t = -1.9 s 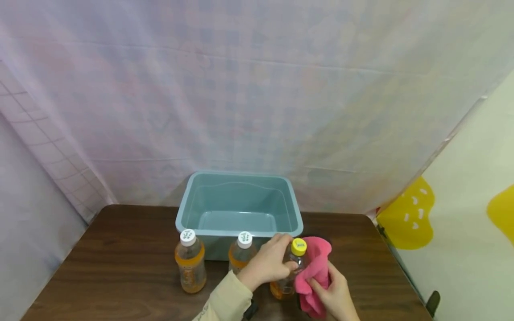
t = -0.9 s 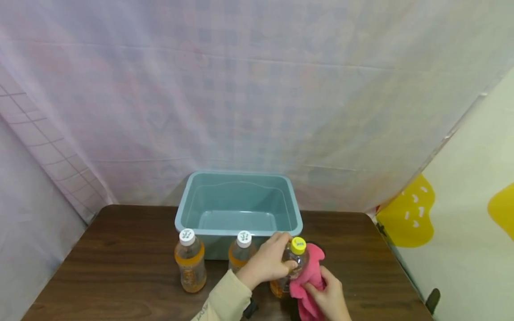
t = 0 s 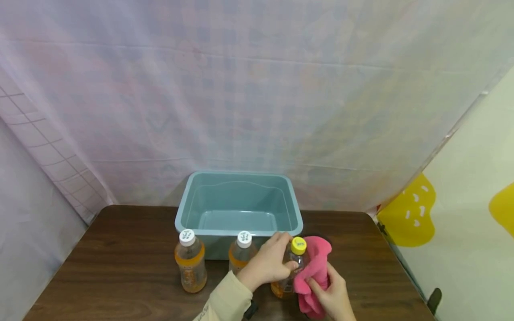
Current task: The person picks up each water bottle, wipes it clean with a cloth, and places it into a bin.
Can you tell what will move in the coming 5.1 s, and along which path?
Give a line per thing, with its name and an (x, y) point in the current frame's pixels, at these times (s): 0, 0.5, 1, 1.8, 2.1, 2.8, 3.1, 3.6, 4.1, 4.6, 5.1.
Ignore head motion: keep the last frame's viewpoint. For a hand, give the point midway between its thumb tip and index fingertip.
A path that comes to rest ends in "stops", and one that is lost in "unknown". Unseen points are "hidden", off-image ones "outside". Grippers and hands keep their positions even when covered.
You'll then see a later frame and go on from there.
pink cloth with black trim: (313, 275) (303, 291) (305, 286) (316, 268) (311, 278) (301, 293) (314, 286) (333, 284) (324, 293) (338, 290) (338, 289)
right hand: (316, 268) (306, 282) (309, 278) (317, 262) (314, 271) (304, 283) (317, 281) (337, 277) (330, 297) (332, 289) (331, 286)

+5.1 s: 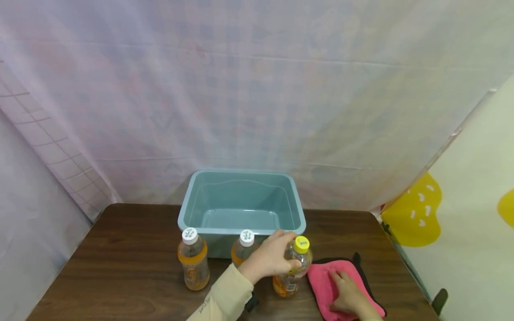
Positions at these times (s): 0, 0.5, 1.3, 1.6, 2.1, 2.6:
yellow-capped plastic bottle: (293, 268) (293, 269) (291, 269) (290, 267) (291, 249) (277, 188)
left hand: (306, 248) (306, 248) (308, 249) (308, 249) (308, 225) (292, 169)
right hand: (334, 286) (335, 255) (306, 230) (304, 232) (308, 230) (303, 231)

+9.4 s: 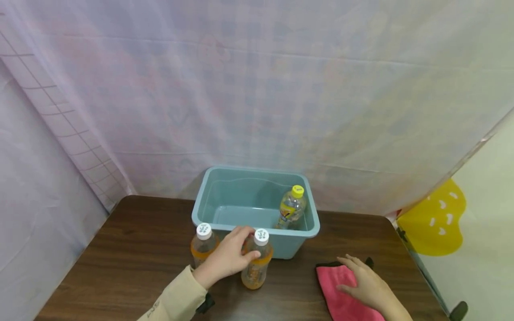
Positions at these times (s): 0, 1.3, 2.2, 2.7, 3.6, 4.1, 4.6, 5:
pink cloth with black trim: (349, 292) (350, 289) (340, 294) (336, 289) (295, 272) (278, 264) (274, 263) (274, 266)
right hand: (340, 270) (341, 289) (341, 294) (343, 289) (301, 263) (283, 253) (278, 253) (278, 257)

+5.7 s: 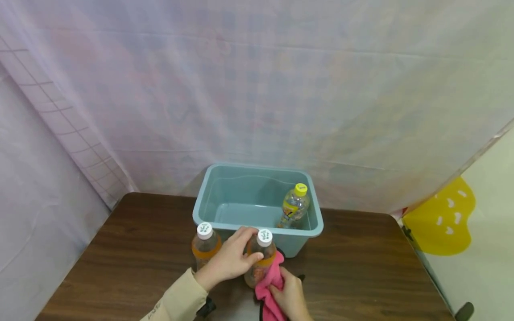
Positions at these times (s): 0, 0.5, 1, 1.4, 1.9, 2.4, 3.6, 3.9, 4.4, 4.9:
pink cloth with black trim: (271, 286) (273, 277) (274, 264) (274, 269) (270, 286) (270, 282) (274, 269) (271, 279) (269, 286) (275, 285)
right hand: (278, 276) (279, 267) (280, 250) (281, 256) (278, 272) (278, 270) (281, 257) (278, 269) (277, 274) (282, 273)

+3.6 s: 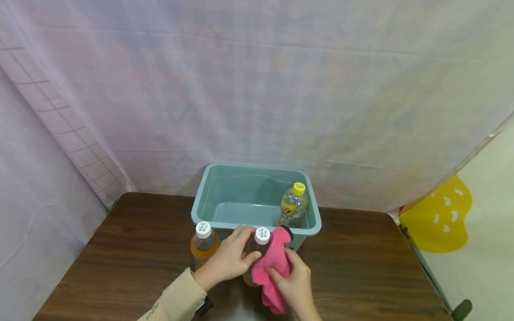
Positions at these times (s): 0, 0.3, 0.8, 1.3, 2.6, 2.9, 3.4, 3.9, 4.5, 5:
pink cloth with black trim: (272, 267) (269, 278) (268, 285) (274, 283) (276, 269) (273, 278) (271, 288) (275, 274) (275, 265) (272, 277)
right hand: (279, 256) (276, 267) (275, 273) (280, 272) (281, 258) (278, 270) (277, 278) (279, 264) (279, 251) (278, 268)

